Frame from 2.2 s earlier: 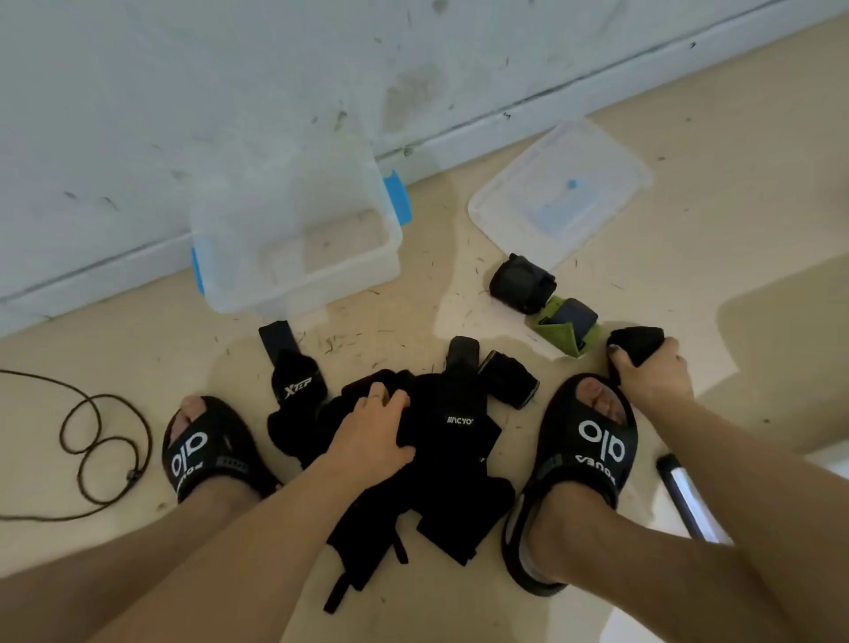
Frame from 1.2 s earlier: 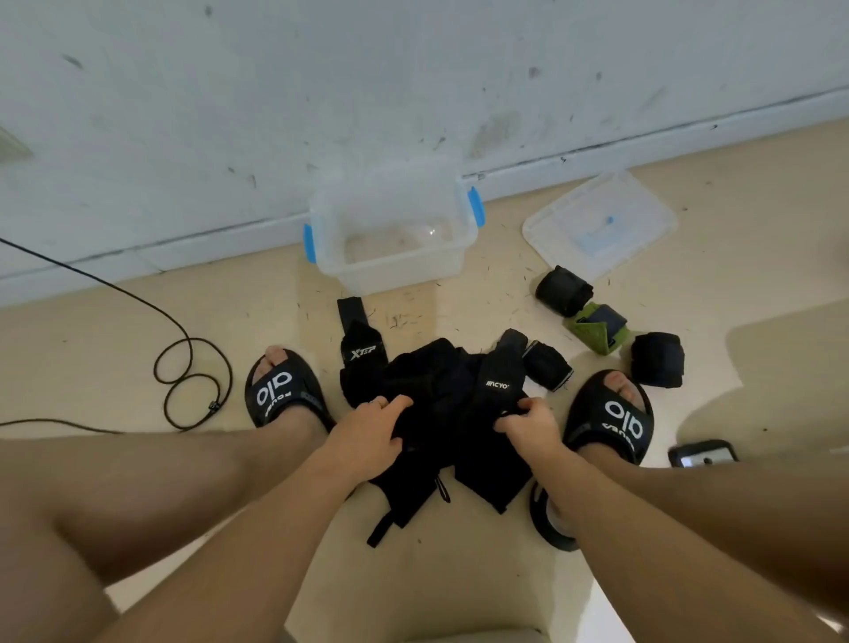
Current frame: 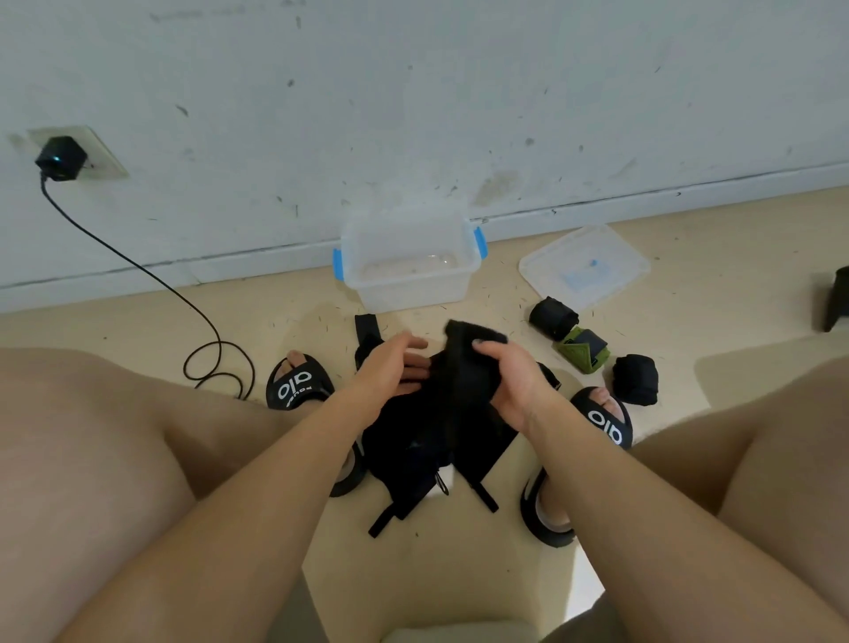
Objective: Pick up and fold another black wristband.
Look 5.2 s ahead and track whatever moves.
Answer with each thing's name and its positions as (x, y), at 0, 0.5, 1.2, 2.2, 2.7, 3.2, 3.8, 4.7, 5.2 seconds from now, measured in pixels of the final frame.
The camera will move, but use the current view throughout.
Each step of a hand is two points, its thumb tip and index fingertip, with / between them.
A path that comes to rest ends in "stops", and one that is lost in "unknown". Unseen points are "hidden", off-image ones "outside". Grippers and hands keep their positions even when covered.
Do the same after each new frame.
black wristband with small white lettering: (471, 378) (503, 418) (498, 440) (477, 415) (484, 424) (492, 417) (529, 417) (513, 423) (544, 409)
black wristband with yellow XUEYING lettering: hidden hidden hidden hidden hidden hidden (445, 361) (463, 335) (407, 357)
black XTEP wristband: (369, 342) (369, 342) (369, 342) (377, 386) (384, 393) (386, 477) stops
left hand: (410, 339)/(428, 347) (415, 438)/(421, 396) (443, 428)/(417, 395) (451, 386)/(458, 385) (427, 414)/(413, 410) (452, 342)/(461, 369) (406, 321)/(424, 317) (417, 283)/(450, 309) (400, 329)/(407, 325)
right hand: (470, 347)/(466, 345) (515, 399)/(519, 384) (503, 437)/(510, 427) (471, 401)/(462, 348) (469, 386)/(483, 398) (469, 369)/(474, 372) (513, 360)/(498, 352) (480, 342)/(473, 347) (553, 346)/(546, 344)

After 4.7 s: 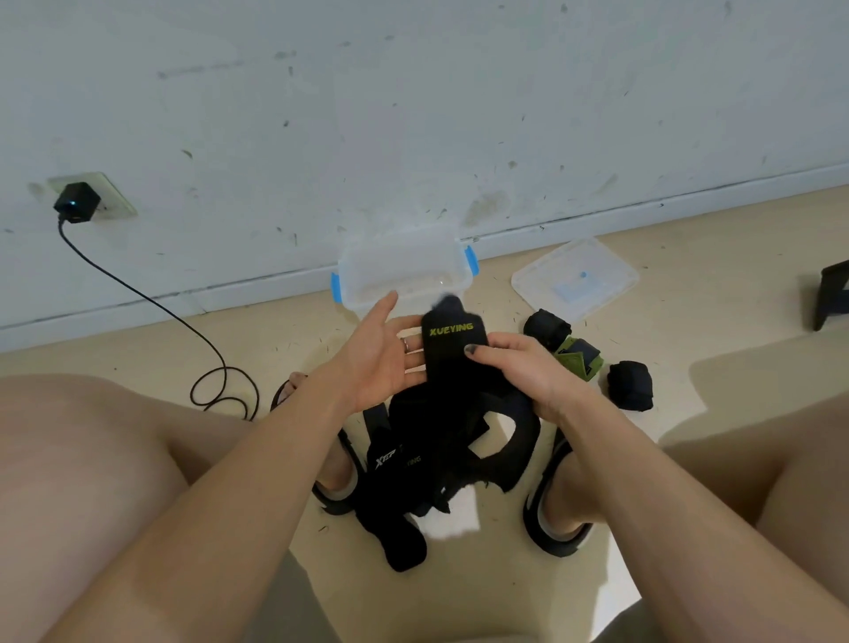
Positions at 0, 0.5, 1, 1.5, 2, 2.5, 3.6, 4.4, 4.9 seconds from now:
black wristband with small white lettering: (507, 431) (539, 418) (547, 411) stops
black wristband with yellow XUEYING lettering: (452, 347) (401, 371) (380, 381) (373, 381) (363, 399) (364, 397) (472, 270) (507, 197) (464, 207)
left hand: (406, 300)/(439, 324) (392, 345)/(400, 341) (369, 350)/(367, 343) (360, 364)/(361, 354) (351, 385)/(350, 377) (352, 370)/(351, 359) (445, 308)/(429, 286) (404, 323)/(399, 324) (422, 164)/(433, 183)
right hand: (468, 353)/(462, 359) (541, 354)/(534, 353) (463, 448)/(455, 433) (434, 436)/(433, 438) (412, 458)/(415, 458) (424, 400)/(430, 412) (451, 229)/(447, 244) (474, 161)/(496, 154) (486, 182)/(450, 174)

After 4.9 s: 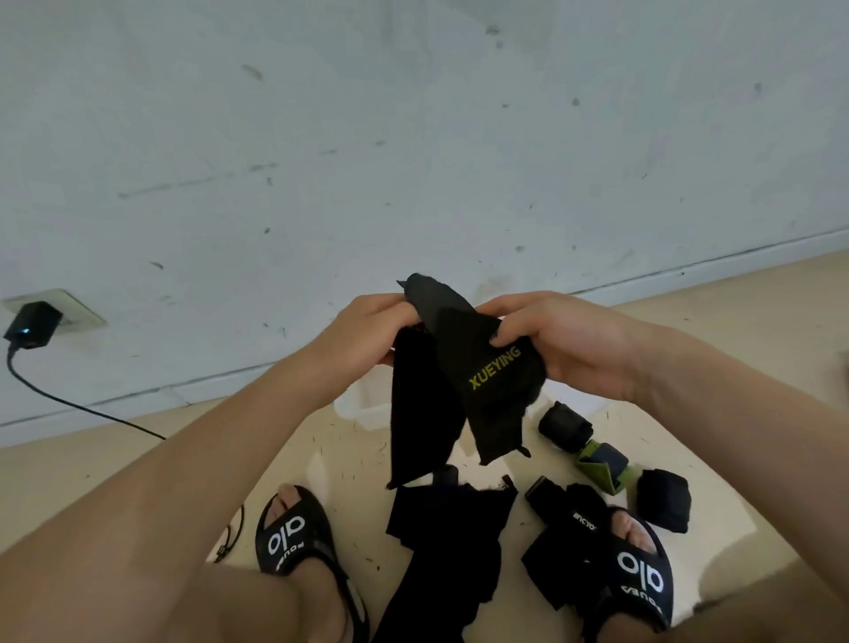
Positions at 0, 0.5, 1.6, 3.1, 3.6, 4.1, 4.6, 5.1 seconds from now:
black wristband with yellow XUEYING lettering: (471, 371) (465, 340) (460, 308) (455, 295) (461, 303) (457, 322) (476, 297) (455, 315)
left hand: (419, 315)/(433, 334) (423, 254)/(435, 282) (412, 223)/(427, 198) (443, 226)/(442, 191) (438, 203)/(444, 189) (444, 211)/(441, 183) (450, 217)/(466, 258) (425, 215)/(446, 219)
right hand: (497, 345)/(454, 334) (450, 278)/(450, 300) (467, 255)/(462, 288) (463, 236)/(459, 246) (467, 223)/(448, 246) (476, 214)/(444, 234) (497, 202)/(477, 211) (471, 208)/(439, 240)

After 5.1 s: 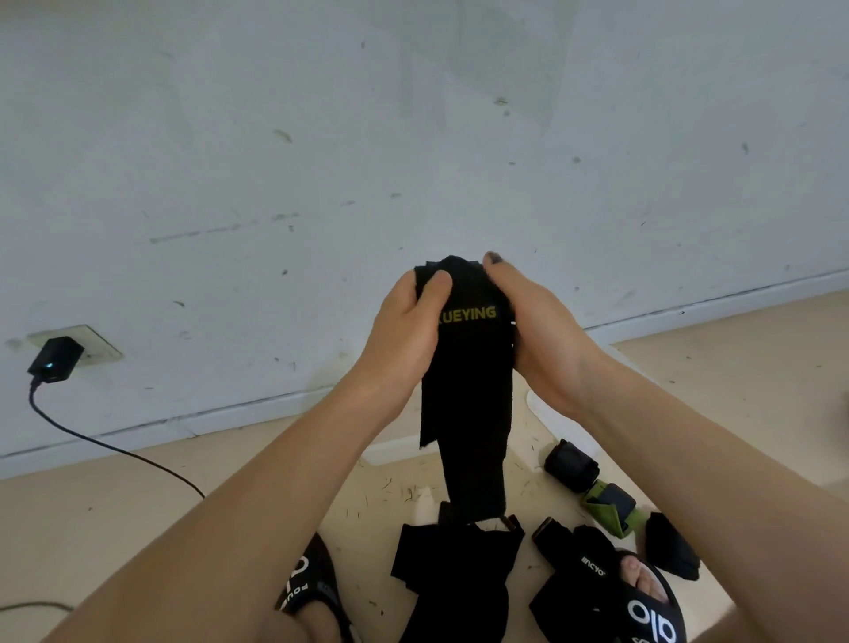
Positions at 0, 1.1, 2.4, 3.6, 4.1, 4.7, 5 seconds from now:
black wristband with yellow XUEYING lettering: (468, 365) (472, 363) (474, 376) (441, 374) (447, 374) stops
left hand: (442, 272)/(460, 275) (471, 348)/(467, 337) (455, 339)/(446, 318) (433, 291)/(438, 278) (412, 288)/(447, 279) (423, 290)/(470, 269) (454, 278)/(460, 269)
right hand: (484, 267)/(454, 293) (496, 297)/(474, 309) (488, 320)/(491, 293) (471, 293)/(453, 300) (503, 273)/(457, 274) (480, 288)/(467, 276) (481, 291)/(474, 281)

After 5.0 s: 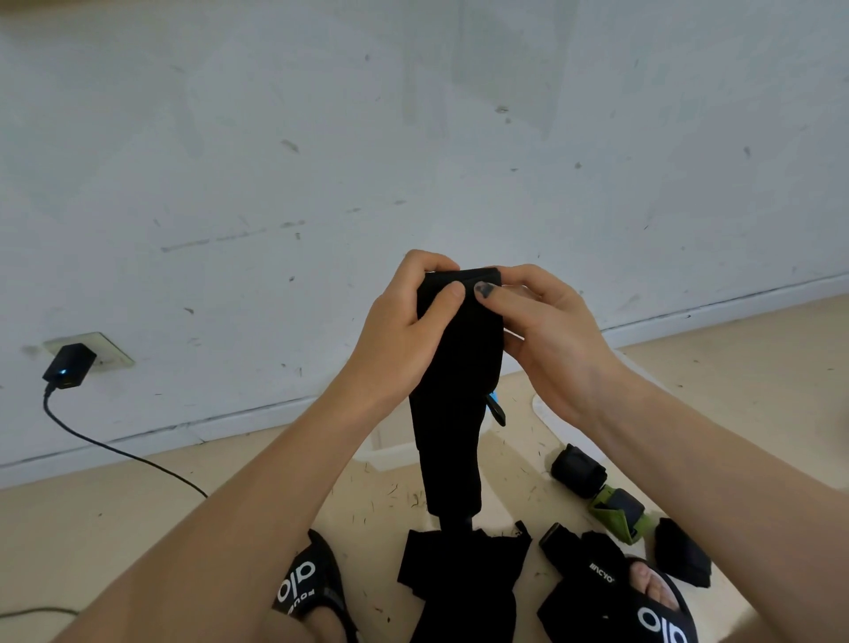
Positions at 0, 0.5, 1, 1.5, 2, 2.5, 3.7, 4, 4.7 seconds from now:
black wristband with yellow XUEYING lettering: (456, 374) (457, 374) (451, 375) (454, 378) (471, 385) (446, 375) (462, 382) (450, 391) (463, 368)
left hand: (456, 281)/(462, 272) (444, 273)/(459, 275) (452, 282)/(457, 284) (441, 295)/(458, 287) (437, 284)/(450, 285) (445, 290)/(454, 276) (448, 302)/(464, 282) (443, 304)/(449, 302) (452, 293)/(460, 277)
right hand: (484, 293)/(477, 284) (492, 277)/(476, 286) (480, 286)/(480, 292) (472, 282)/(458, 292) (473, 294)/(461, 288) (479, 289)/(461, 300) (478, 296)/(466, 293) (472, 305)/(460, 292) (482, 285)/(468, 290)

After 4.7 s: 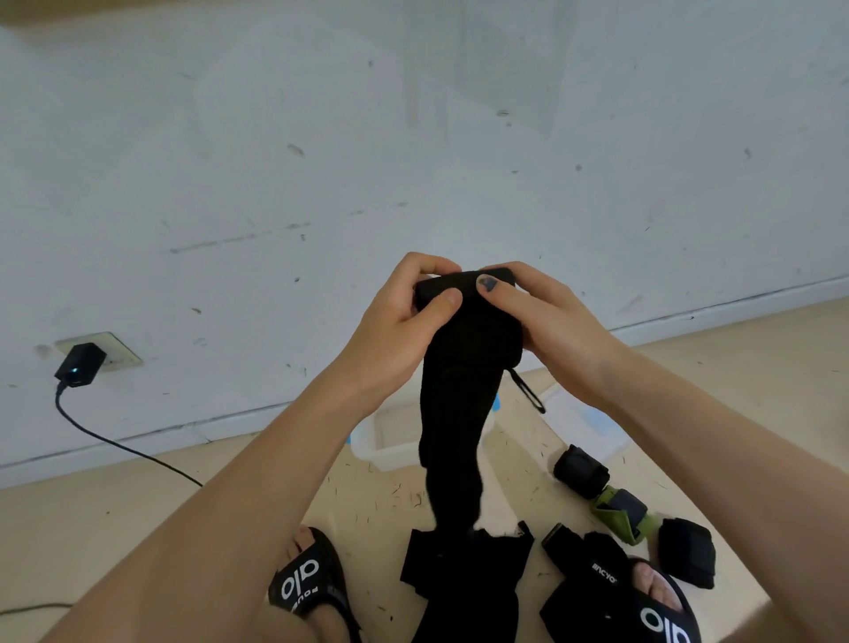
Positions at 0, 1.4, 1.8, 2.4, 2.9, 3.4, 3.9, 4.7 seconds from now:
black wristband with yellow XUEYING lettering: (463, 365) (480, 360) (473, 360) (464, 343) (475, 353) (479, 358) (481, 354) (473, 357)
left hand: (452, 291)/(460, 275) (456, 284)/(470, 276) (458, 286)/(468, 262) (434, 272)/(442, 244) (450, 275)/(457, 242) (460, 297)/(468, 274) (461, 298)/(478, 273) (455, 299)/(468, 272)
right hand: (482, 283)/(469, 288) (486, 285)/(473, 280) (487, 285)/(476, 288) (503, 314)/(472, 276) (484, 305)/(482, 280) (484, 308)/(485, 258) (499, 269)/(486, 267) (488, 284)/(468, 282)

